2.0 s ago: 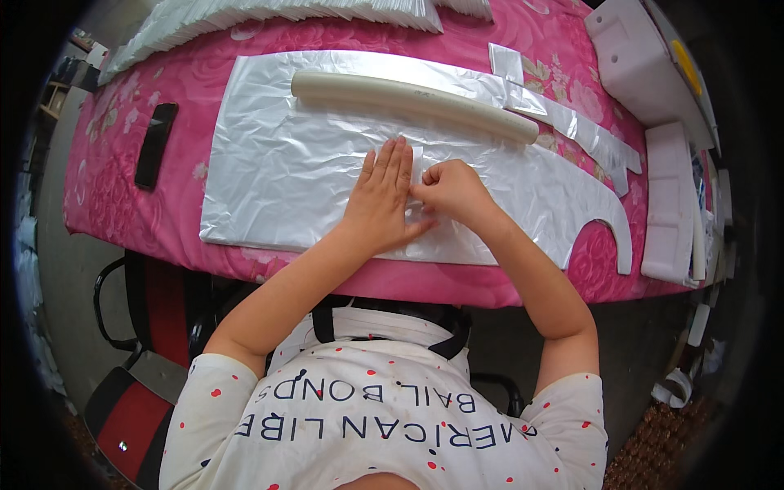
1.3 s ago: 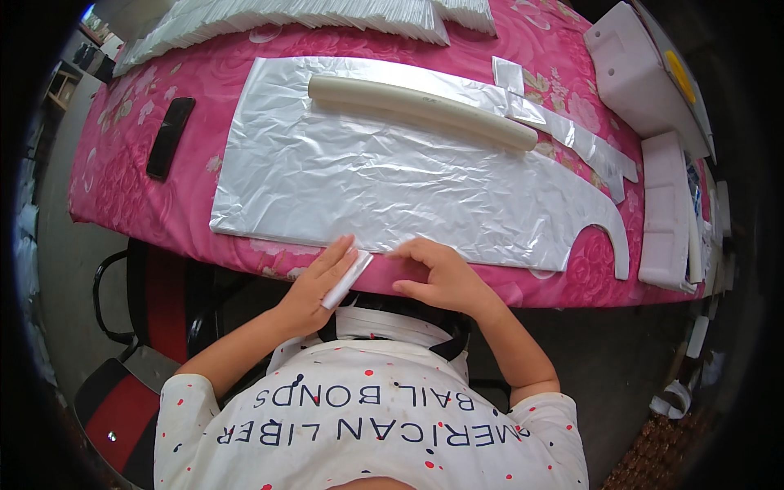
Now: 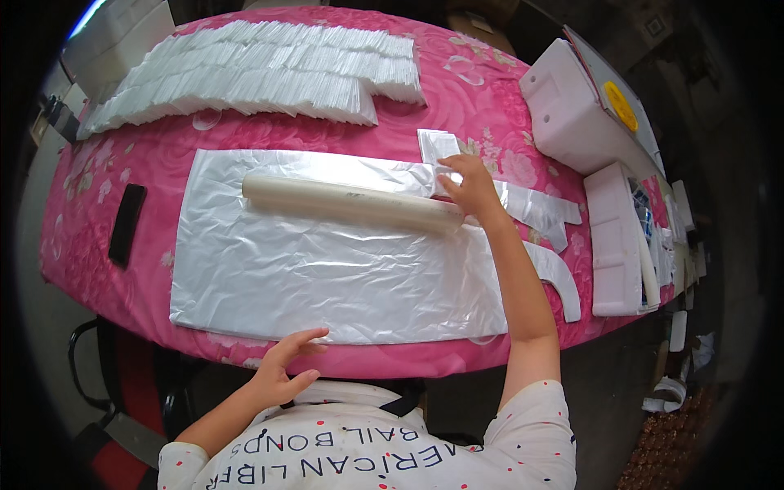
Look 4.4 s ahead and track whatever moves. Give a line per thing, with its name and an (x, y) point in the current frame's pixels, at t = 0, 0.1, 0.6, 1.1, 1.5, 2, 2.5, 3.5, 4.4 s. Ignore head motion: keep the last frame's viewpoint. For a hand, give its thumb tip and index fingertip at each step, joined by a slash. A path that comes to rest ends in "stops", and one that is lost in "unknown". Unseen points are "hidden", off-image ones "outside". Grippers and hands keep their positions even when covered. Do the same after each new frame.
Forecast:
long off-white tube: (355, 202) (347, 204) (353, 282) (396, 290) (403, 292) stops
thin translucent plastic apron sheet: (349, 251) (349, 251) (349, 251) (349, 251) (389, 242) (404, 261) (320, 240) (321, 239) (327, 239)
left hand: (316, 374)/(321, 331) (318, 373)/(324, 332) (364, 327)/(358, 272) (409, 331)/(410, 278) (417, 331)/(421, 284) (369, 295)/(372, 291) (207, 259)/(211, 260) (390, 302)/(394, 262) (390, 301)/(395, 262)
right hand: (443, 180)/(441, 166) (427, 207)/(425, 185) (399, 336)/(399, 303) (563, 284)/(567, 275) (561, 283)/(564, 282) (382, 354)/(384, 337) (392, 379)/(413, 373) (401, 370)/(415, 370) (552, 178)/(547, 169)

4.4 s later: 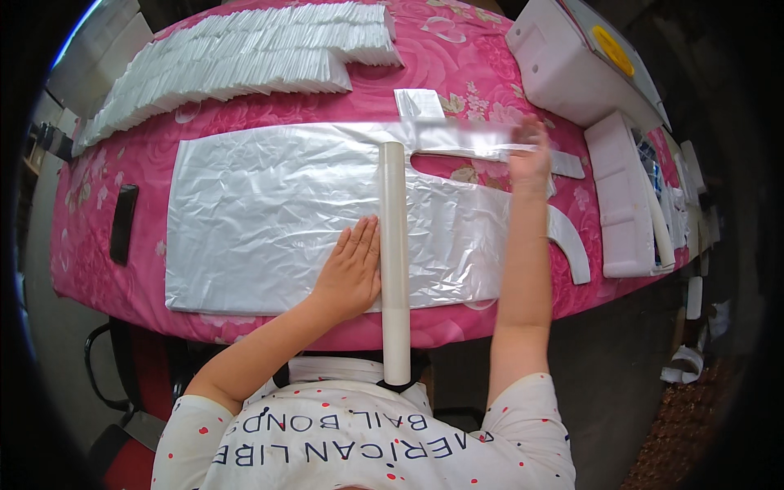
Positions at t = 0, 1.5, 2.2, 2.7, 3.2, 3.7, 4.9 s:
long off-white tube: (394, 260) (401, 256) (406, 257) (405, 257) (315, 243) (260, 248) (206, 275)
thin translucent plastic apron sheet: (325, 214) (315, 207) (314, 212) (307, 221) (272, 210) (271, 220) (235, 203)
left hand: (379, 269)/(381, 227) (356, 186)/(372, 178) (376, 200)/(378, 183) (382, 301)/(385, 256) (220, 299)/(215, 265) (204, 340)/(195, 311) (180, 377)/(225, 350)
right hand: (546, 130)/(540, 120) (399, 277)/(397, 245) (408, 288)/(404, 259) (409, 288)/(402, 257) (277, 339)/(254, 319) (232, 253)/(209, 227) (197, 309)/(191, 280)

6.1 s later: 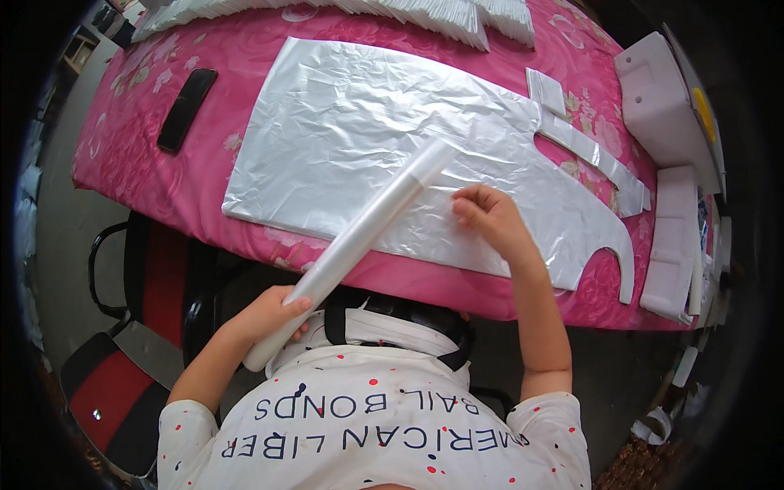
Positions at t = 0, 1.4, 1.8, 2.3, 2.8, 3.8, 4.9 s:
long off-white tube: (343, 255) (380, 300) (420, 203) (417, 208) (462, 189) (452, 107) (453, 108)
thin translucent plastic apron sheet: (382, 208) (503, 187) (439, 174) (444, 169) (428, 187) (423, 191) (428, 208)
left hand: (311, 300)/(315, 306) (307, 331)/(314, 298) (406, 238)/(428, 202) (393, 305)/(418, 248) (410, 315)/(426, 257) (402, 294)/(435, 276) (408, 228)/(417, 190)
right hand: (453, 203)/(450, 202) (582, 157)/(577, 160) (501, 120)/(498, 125) (519, 105)/(512, 106) (479, 220)/(489, 184) (470, 126)/(463, 95) (444, 219)/(439, 207)

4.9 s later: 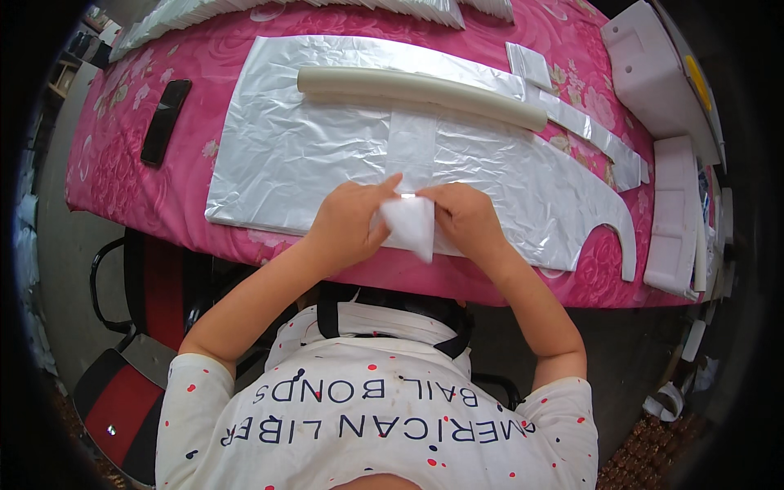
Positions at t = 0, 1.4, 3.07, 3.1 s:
thin translucent plastic apron sheet: (410, 196) (408, 166) (409, 182) (410, 190)
right hand: (428, 206)/(422, 194) (423, 192)/(418, 148) (445, 214)/(457, 202) (442, 222)/(450, 204)

